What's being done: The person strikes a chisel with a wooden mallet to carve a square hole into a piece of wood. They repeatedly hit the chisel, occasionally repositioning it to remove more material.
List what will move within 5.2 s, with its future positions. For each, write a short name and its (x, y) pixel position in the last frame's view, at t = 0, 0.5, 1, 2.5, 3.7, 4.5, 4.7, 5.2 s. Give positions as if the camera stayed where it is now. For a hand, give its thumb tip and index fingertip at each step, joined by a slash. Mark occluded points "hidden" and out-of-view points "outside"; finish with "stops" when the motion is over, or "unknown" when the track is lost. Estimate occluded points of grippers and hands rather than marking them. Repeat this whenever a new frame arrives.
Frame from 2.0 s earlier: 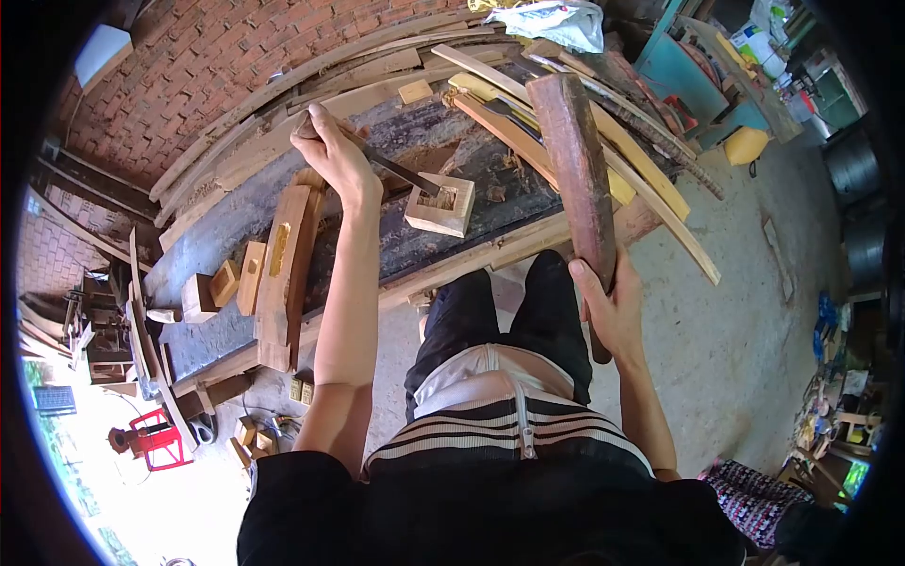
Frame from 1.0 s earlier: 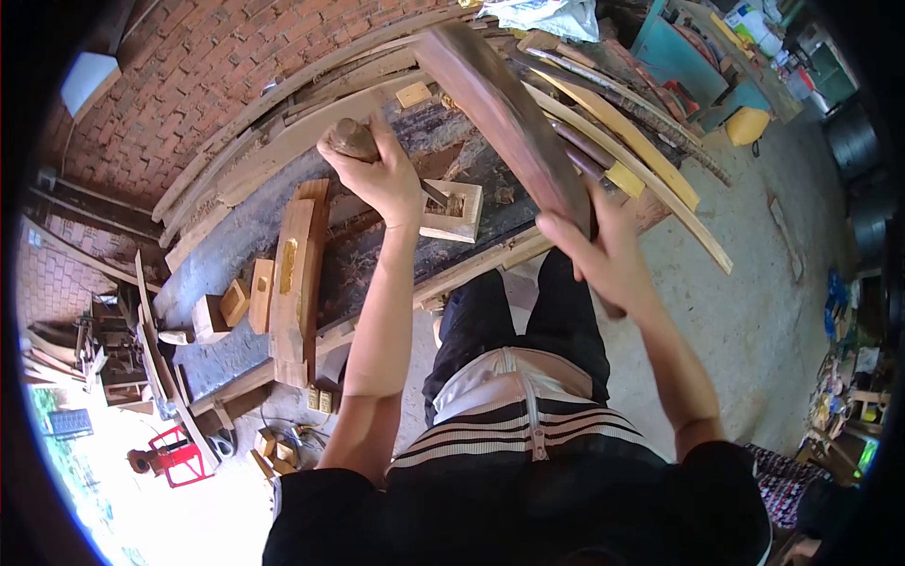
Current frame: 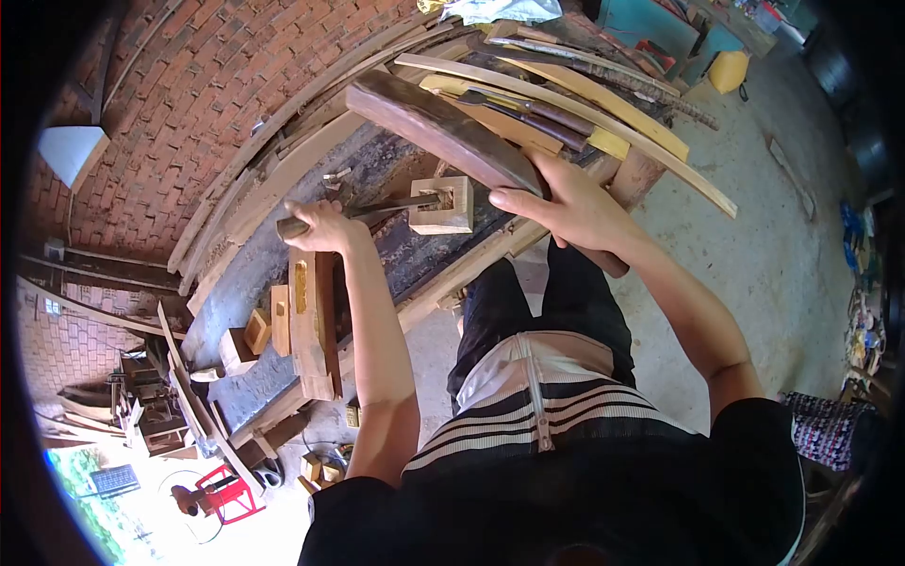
dark wooden club mallet: (474, 149) (482, 150) (341, 68) (512, 155) (358, 66) (520, 157) (546, 161) (575, 177)
chisel with wooden handle: (356, 212) (357, 199) (361, 176) (349, 194) (376, 164) (358, 219) (350, 197) (391, 164)
left hand: (289, 199)/(295, 209) (299, 168)/(302, 186) (334, 140)/(327, 154) (279, 172)/(292, 194) (378, 122)/(340, 125) (288, 213)/(302, 220) (279, 165)/(291, 179) (362, 104)/(371, 118)
right hand: (494, 200)/(505, 164) (508, 202)/(522, 168) (376, 144)/(384, 66) (528, 198)/(535, 192) (400, 128)/(404, 63) (545, 209)/(558, 193) (568, 212)/(577, 202) (588, 223)/(593, 210)

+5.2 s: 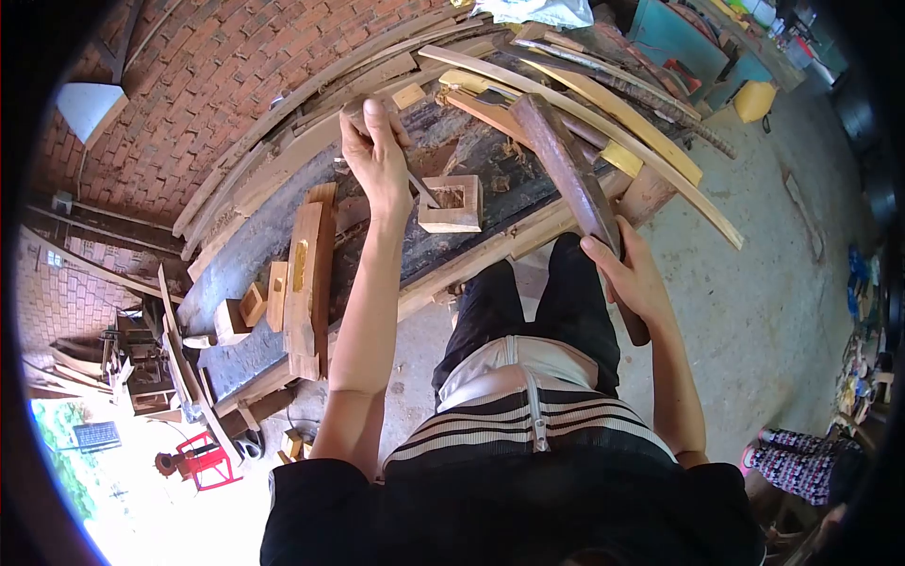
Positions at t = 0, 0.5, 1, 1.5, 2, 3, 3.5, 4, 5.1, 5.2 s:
dark wooden club mallet: (580, 191) (582, 184) (724, 134) (538, 138) (600, 137) (573, 138) (574, 140) (641, 84) (565, 130) (576, 139)
chisel with wooden handle: (396, 158) (491, 176) (476, 177) (479, 187) (387, 128) (484, 171) (485, 170) (479, 166) (396, 148) (359, 140)
left hand: (373, 97)/(382, 111) (547, 159)/(530, 156) (523, 167)/(518, 151) (525, 177)/(522, 158) (417, 87)/(410, 121) (523, 152)/(516, 133) (523, 153)/(515, 129) (516, 147)/(508, 134) (418, 110)/(411, 141) (382, 99)/(384, 132)
right hand: (586, 239)/(595, 225) (588, 234)/(595, 231) (659, 198)/(652, 164) (555, 226)/(562, 195) (596, 213)/(594, 201) (573, 216)/(576, 208) (574, 218)/(576, 210) (579, 191)/(578, 174) (565, 210)/(569, 205) (576, 216)/(579, 210)

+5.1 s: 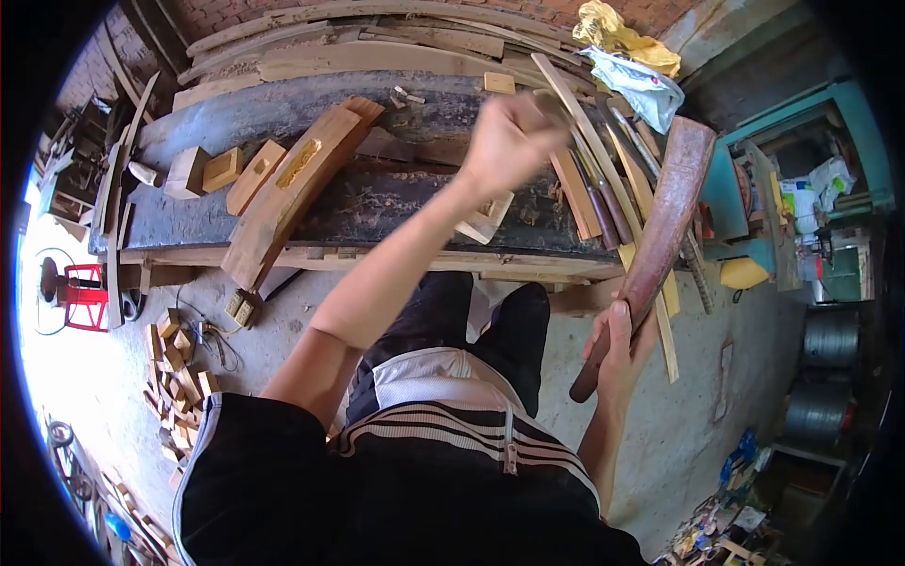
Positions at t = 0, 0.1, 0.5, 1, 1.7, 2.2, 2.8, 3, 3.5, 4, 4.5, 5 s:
dark wooden club mallet: (660, 241) (660, 250) (650, 253) (646, 245) (625, 220) (646, 235) (667, 260) (662, 262) (656, 259) (650, 255) (743, 256) (626, 210)
chisel with wooden handle: (519, 139) (500, 106) (542, 193) (555, 209) (550, 204) (545, 191) (551, 177) (563, 208) (562, 205) (562, 205) (561, 196) (548, 197)
left hand: (566, 127)/(537, 146) (553, 95)/(528, 120) (593, 193)/(583, 188) (599, 218)/(601, 197) (597, 224)/(595, 205) (581, 194)/(568, 191) (599, 183)/(589, 178) (610, 221)/(603, 207) (612, 223)/(605, 209) (610, 219)/(607, 205) (604, 211)/(597, 196) (601, 218)/(599, 197)
right hand: (624, 299)/(616, 291) (625, 307)/(618, 298) (614, 308)/(607, 301) (614, 304)/(606, 297) (611, 285)/(614, 278) (613, 293)/(613, 284) (632, 309)/(618, 304) (629, 310)/(617, 305) unknown

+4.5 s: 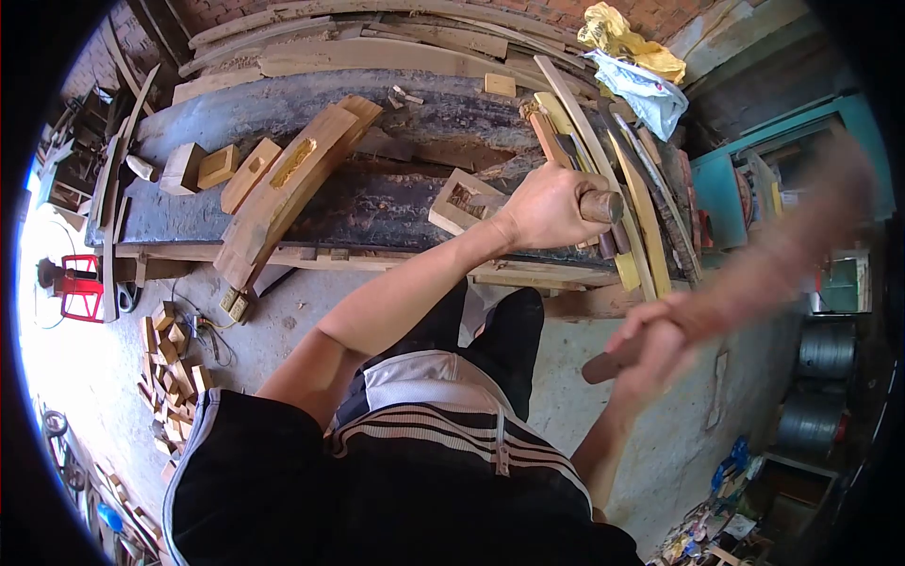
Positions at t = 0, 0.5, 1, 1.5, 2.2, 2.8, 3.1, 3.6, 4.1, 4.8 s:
dark wooden club mallet: (742, 280) (623, 224) (633, 246) (634, 265) (659, 263) (678, 249) (685, 247) (644, 248) (648, 259) (659, 265)
chisel with wooden handle: (557, 207) (543, 207) (541, 180) (536, 174) (557, 220) (555, 216) (554, 220) (550, 221) (531, 170) (540, 179)
left hand: (601, 224)/(594, 207) (597, 232)/(597, 209) (585, 190)/(573, 190) (579, 186)/(573, 183) (598, 235)/(598, 217) (591, 231)/(591, 213) (601, 238)/(600, 216) (596, 236)/(597, 215) (582, 176)/(566, 181) (583, 189)/(572, 176)
right hand: (687, 336)/(677, 292) (604, 294)/(608, 285) (593, 317)/(608, 303) (598, 327)/(599, 319) (620, 323)/(614, 309) (626, 315)/(623, 296) (622, 312)/(624, 305) (616, 315)/(624, 305) (607, 319)/(617, 306) (619, 324)/(614, 312)

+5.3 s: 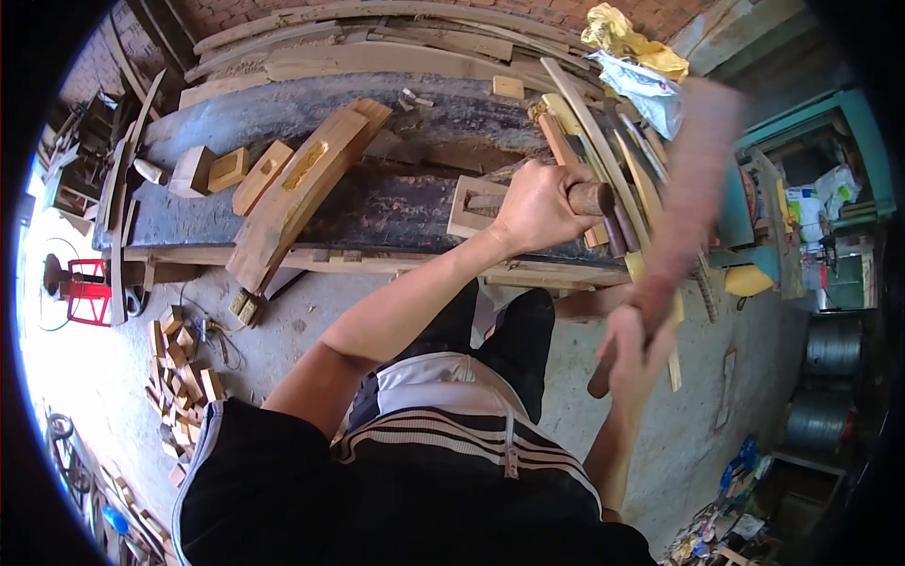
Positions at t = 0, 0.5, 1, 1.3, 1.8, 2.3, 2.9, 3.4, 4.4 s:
dark wooden club mallet: (676, 233) (650, 248) (640, 255) (754, 284) (636, 231) (647, 240) (652, 267) (647, 253) (624, 221)
chisel with wooden handle: (552, 202) (494, 118) (552, 177) (562, 206) (556, 207) (535, 168) (558, 172) (569, 202) (551, 201)
left hand: (590, 206)/(584, 191) (536, 102)/(522, 126) (589, 172)/(584, 163) (601, 210)/(596, 194) (603, 210)/(588, 198) (578, 164)/(568, 163) (600, 173)/(592, 163) (607, 206)/(601, 187) (602, 204)/(589, 190)
right hand: (626, 306)/(629, 290) (609, 309)/(618, 296) (605, 316)/(607, 310) (676, 323)/(661, 302) (605, 303)/(609, 294) (601, 308)/(611, 293) (614, 323)/(612, 318) (611, 309)/(607, 305) (609, 299)/(619, 286)

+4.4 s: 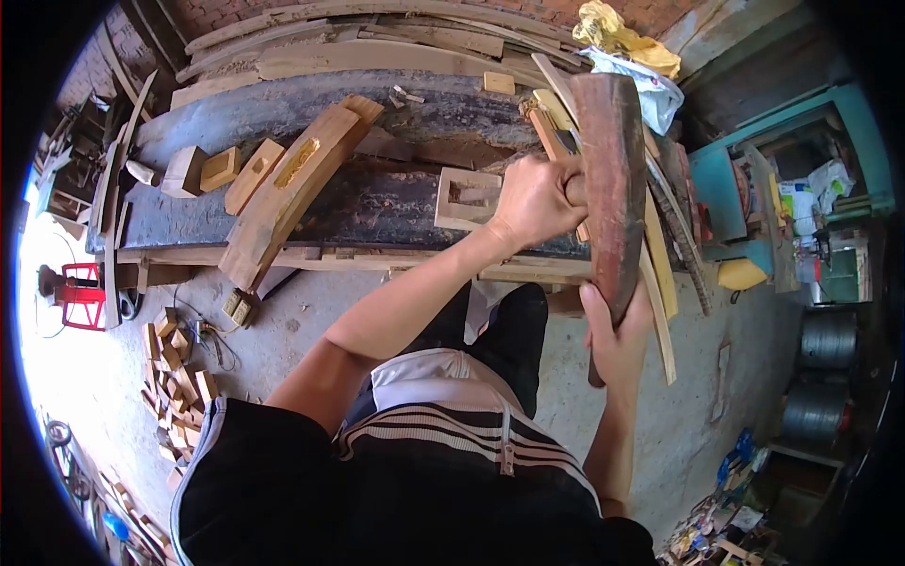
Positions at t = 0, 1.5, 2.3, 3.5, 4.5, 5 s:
dark wooden club mallet: (615, 212) (728, 258) (624, 225) (606, 247) (577, 192) (588, 233)
chisel with wooden handle: (542, 194) (551, 185) (540, 191) (463, 150) (446, 171) (468, 159)
left hand: (593, 197)/(580, 183) (603, 187)/(596, 170) (587, 195)/(581, 184) (493, 111)/(472, 121) (451, 107)/(443, 146) (477, 95)/(459, 132)
right hand: (602, 290)/(611, 278) (647, 302)/(647, 280) (597, 288)/(605, 275) (584, 309)/(589, 294) (565, 257)/(574, 227) (571, 292)/(572, 287)

